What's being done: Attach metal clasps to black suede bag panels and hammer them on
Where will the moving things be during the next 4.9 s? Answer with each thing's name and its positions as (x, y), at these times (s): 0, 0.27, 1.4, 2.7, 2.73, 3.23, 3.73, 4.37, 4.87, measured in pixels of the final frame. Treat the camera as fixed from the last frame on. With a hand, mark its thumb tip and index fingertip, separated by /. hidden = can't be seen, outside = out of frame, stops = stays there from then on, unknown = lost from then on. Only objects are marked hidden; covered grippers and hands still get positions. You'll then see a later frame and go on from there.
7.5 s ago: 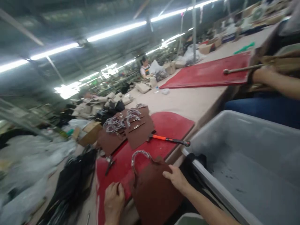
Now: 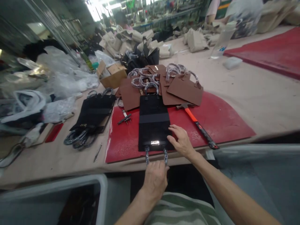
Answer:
black suede bag panel with clasp: (154, 122) (157, 122) (156, 124) (157, 124) (157, 124) (154, 122) (152, 123) (150, 123) (149, 126)
left hand: (166, 166)/(167, 168) (176, 166)/(175, 167) (152, 153)/(152, 147) (154, 153)/(153, 140) (154, 153)/(153, 140) (156, 152)/(152, 139) (155, 155)/(152, 141) (147, 152)/(145, 141) (143, 147)/(143, 141)
right hand: (170, 136)/(169, 129) (164, 149)/(164, 134) (178, 154)/(171, 157) (157, 152)/(157, 155) (157, 152)/(157, 155) (154, 148)/(153, 145) (153, 151)/(156, 148) (150, 153)/(149, 152) (149, 155)/(148, 153)

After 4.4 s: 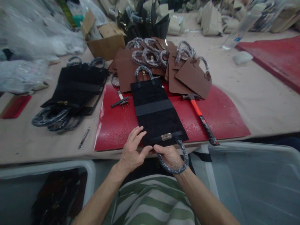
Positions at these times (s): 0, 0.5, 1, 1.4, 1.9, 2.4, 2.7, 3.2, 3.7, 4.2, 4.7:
black thread snips: (120, 103) (120, 103) (120, 103) (120, 103) (120, 103) (120, 103) (121, 99) (102, 115) (94, 114) (96, 118) (96, 118)
slim silver metal tool: (84, 138) (84, 138) (84, 138) (84, 138) (88, 132) hidden hidden hidden hidden hidden hidden
left hand: (149, 145)/(148, 132) (144, 138)/(143, 131) (146, 135)/(141, 128) (138, 131)/(136, 128) (89, 134)/(88, 135) (110, 106)/(111, 103) (117, 105)/(119, 103) (112, 119)/(108, 118) (103, 120)/(99, 117) (118, 99)/(115, 102) (126, 99)/(122, 101)
right hand: (154, 147)/(151, 144) (153, 149)/(150, 146) (149, 148)/(149, 150) stops

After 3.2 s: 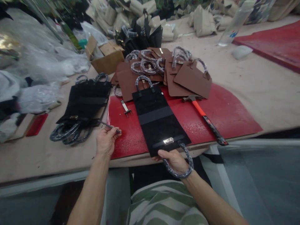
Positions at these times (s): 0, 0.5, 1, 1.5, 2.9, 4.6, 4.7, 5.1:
metal pronged punch: (125, 108) (125, 108) (125, 108) (125, 109) (138, 136) (140, 133) (141, 133) (146, 141)
black thread snips: (108, 126) (101, 126) (102, 130) stops
left hand: (117, 128)/(113, 127) (109, 130)/(106, 127) (122, 108)/(119, 112) (128, 108)/(125, 110) (144, 139)/(141, 135) (146, 140)/(147, 134) (147, 140)/(148, 135) (150, 145)/(153, 139)
right hand: (158, 151)/(155, 155) (158, 150)/(156, 156) (158, 150)/(155, 158) (159, 153)/(156, 157) (157, 153)/(153, 155) (154, 147)/(152, 153) (157, 147)/(153, 152) (163, 156)/(159, 158)

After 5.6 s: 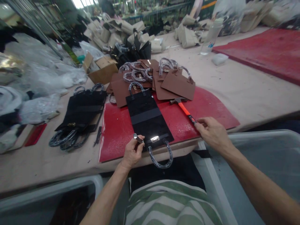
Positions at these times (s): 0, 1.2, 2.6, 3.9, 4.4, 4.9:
black suede bag panel with clasp: (147, 119) (147, 119) (147, 119) (151, 124) (195, 127) (155, 142)
orange-handled hammer: (189, 115) (231, 95) (191, 131) stops
metal pronged punch: (139, 139) (140, 138) (131, 137) (112, 131) (113, 133) (115, 135)
left hand: (142, 143)/(143, 139) (142, 143)/(144, 139) (138, 140)/(139, 138) (117, 135)/(116, 139) (133, 142)/(118, 128) (145, 170)/(147, 175)
right hand: (195, 125)/(195, 124) (187, 134)/(191, 143) (164, 143)/(167, 134) (172, 143)/(176, 148) unknown

